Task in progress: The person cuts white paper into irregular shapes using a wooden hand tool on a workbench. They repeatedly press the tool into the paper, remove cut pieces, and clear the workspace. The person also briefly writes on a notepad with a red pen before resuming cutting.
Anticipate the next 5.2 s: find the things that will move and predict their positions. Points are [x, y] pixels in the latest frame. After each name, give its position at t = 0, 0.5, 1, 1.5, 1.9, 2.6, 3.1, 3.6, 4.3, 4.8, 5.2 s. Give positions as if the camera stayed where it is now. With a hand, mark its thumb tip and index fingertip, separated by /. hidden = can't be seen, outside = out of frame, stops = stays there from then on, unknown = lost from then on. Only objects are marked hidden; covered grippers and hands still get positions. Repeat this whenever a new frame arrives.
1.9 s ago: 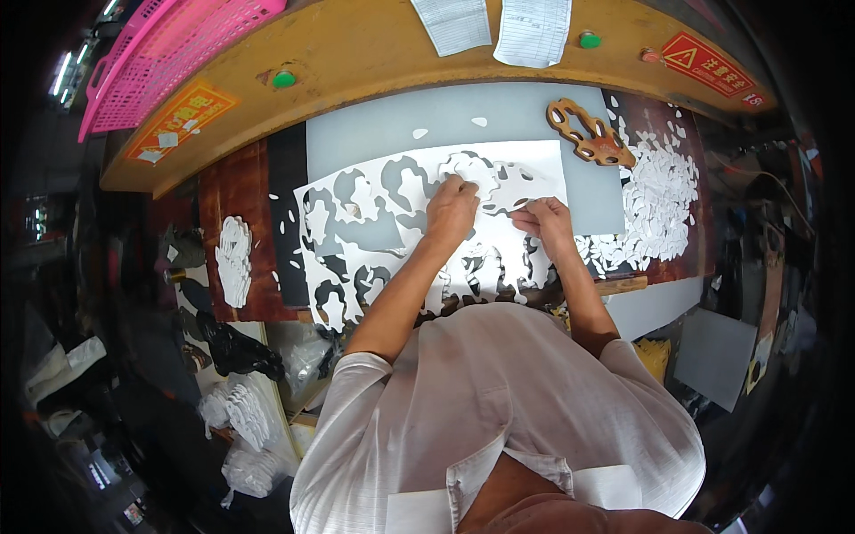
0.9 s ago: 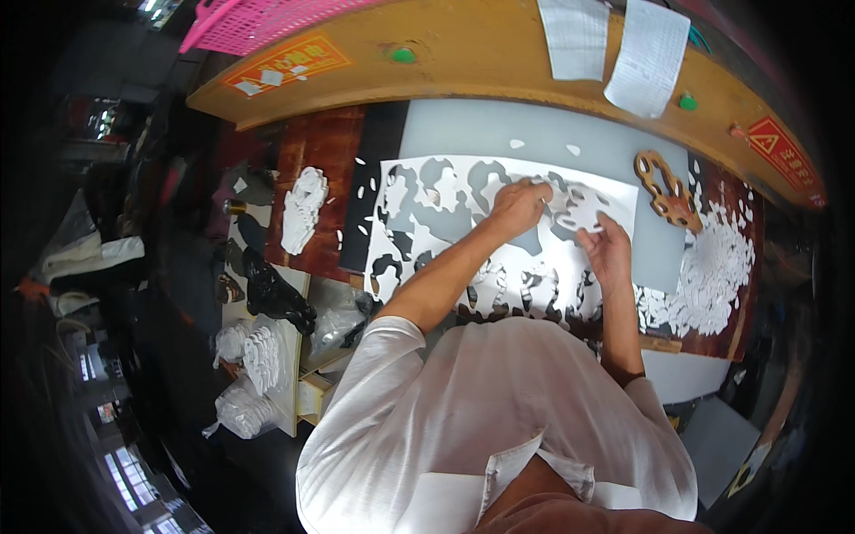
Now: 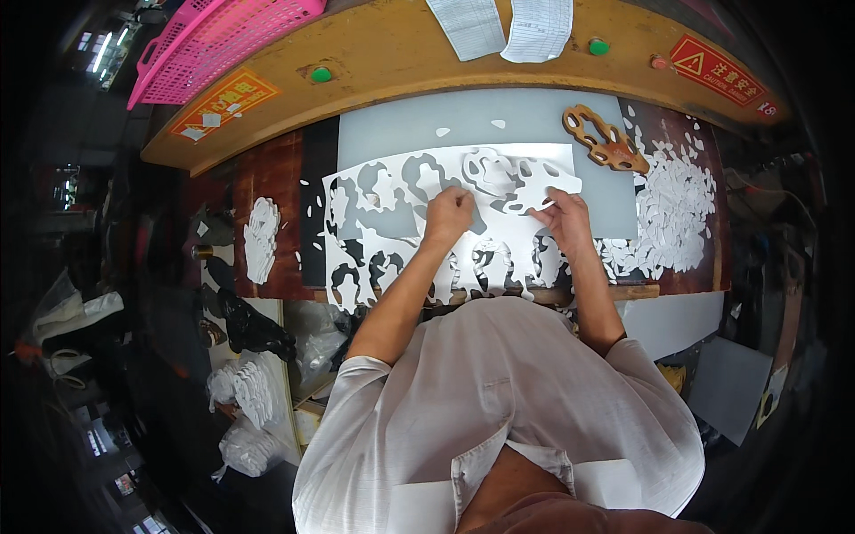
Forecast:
white die-cut piece with holes: [524, 182] [529, 177] [571, 160] [643, 109] [457, 179] [276, 233] [224, 317] [289, 241] [286, 217] [254, 240] [262, 243]
left hand: [470, 195]/[471, 200] [490, 173]/[500, 178] [506, 193]/[509, 178] [414, 186]/[418, 179] [391, 206]/[374, 179] [252, 267]/[265, 255] [223, 326]/[224, 320] [267, 246]/[278, 241] [260, 234]/[276, 227] [254, 259]/[265, 253] [330, 264]/[307, 256]
right hand: [550, 188]/[547, 194] [562, 190]/[553, 181] [607, 154]/[602, 145] [660, 115]/[652, 105] [468, 134]/[457, 131] [334, 210]/[343, 216] [360, 234]/[363, 238] [286, 231]/[295, 219] [297, 189]/[305, 210] [259, 205]/[266, 188] [444, 177]/[452, 153]

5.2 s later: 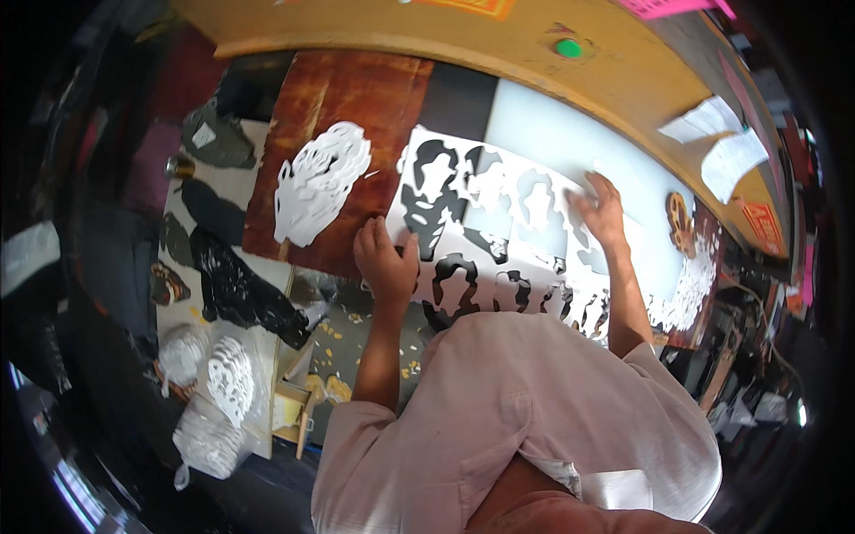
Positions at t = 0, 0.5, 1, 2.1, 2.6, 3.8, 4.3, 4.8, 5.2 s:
white sheet with cut-out holes: [505, 234] [499, 233] [571, 296] [622, 462] [596, 492] [544, 491] stops
uncut white sheet: hidden hidden [636, 339] [636, 339] [636, 339] [636, 339] [636, 339] [636, 339] [608, 338]
left hand: [410, 237]/[381, 218] [406, 208]/[385, 205] [565, 342]/[556, 329] [692, 464]/[684, 456] [675, 489]/[668, 484] [606, 414]/[604, 410] [601, 398]/[595, 391] [562, 356]/[553, 358] [531, 357]/[521, 360]
right hand: [575, 195]/[586, 174] [617, 231]/[622, 228] [662, 383]/[661, 377] outside outside [499, 439]/[493, 437] [554, 478]/[553, 479] [566, 387]/[562, 388] [567, 377]/[559, 381]

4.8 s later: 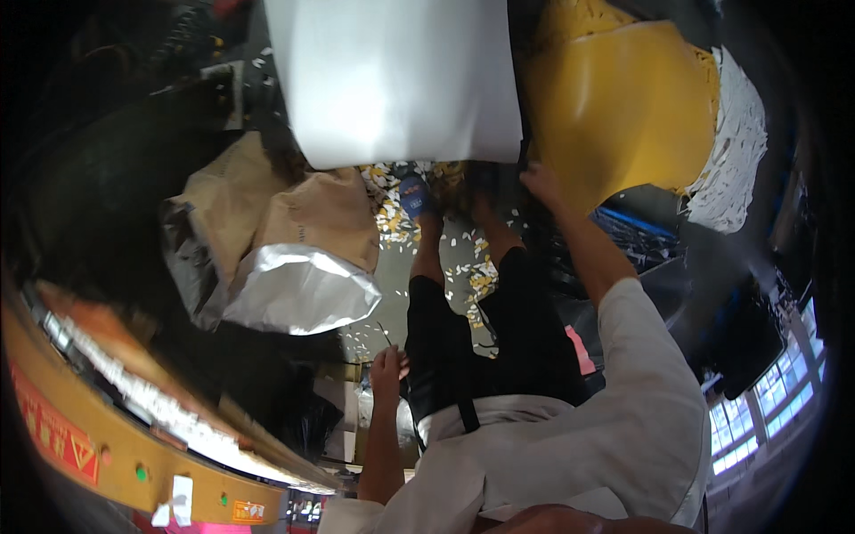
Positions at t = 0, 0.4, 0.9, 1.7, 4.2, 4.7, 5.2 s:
uncut white sheet: [398, 77] [405, 103] [389, 56] [390, 84] hidden hidden [251, 441]
left hand: [392, 349]/[401, 348] [403, 363]/[412, 364] [423, 345]/[424, 342] [432, 140]/[446, 164] [408, 361]/[416, 361] [358, 453]/[363, 435] [318, 480]/[308, 465]
right hand: [519, 175]/[527, 170] [507, 154]/[517, 161] [518, 75]/[506, 87] [540, 149]/[549, 114] unknown

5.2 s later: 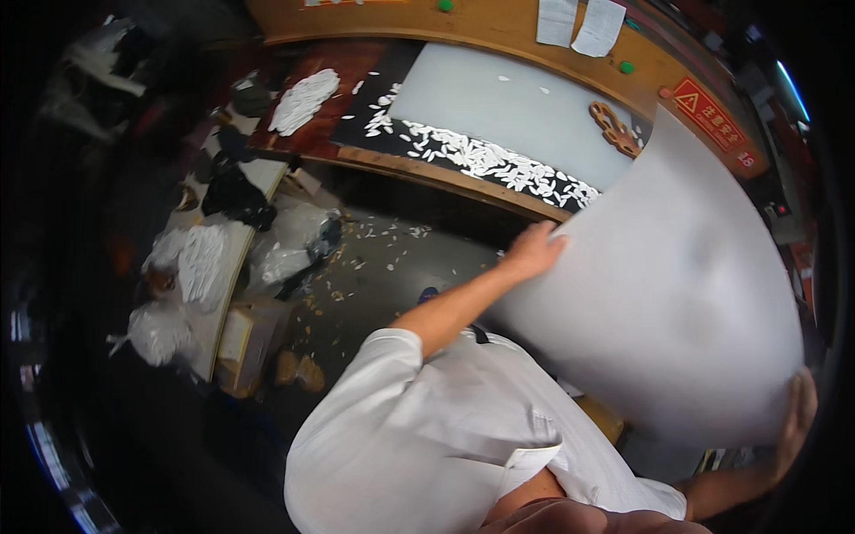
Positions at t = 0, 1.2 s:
uncut white sheet: [668, 294] [588, 221]
left hand: [561, 239]/[552, 229] [499, 178]/[513, 171]
right hand: [793, 388]/[801, 363] [737, 257]/[740, 252]

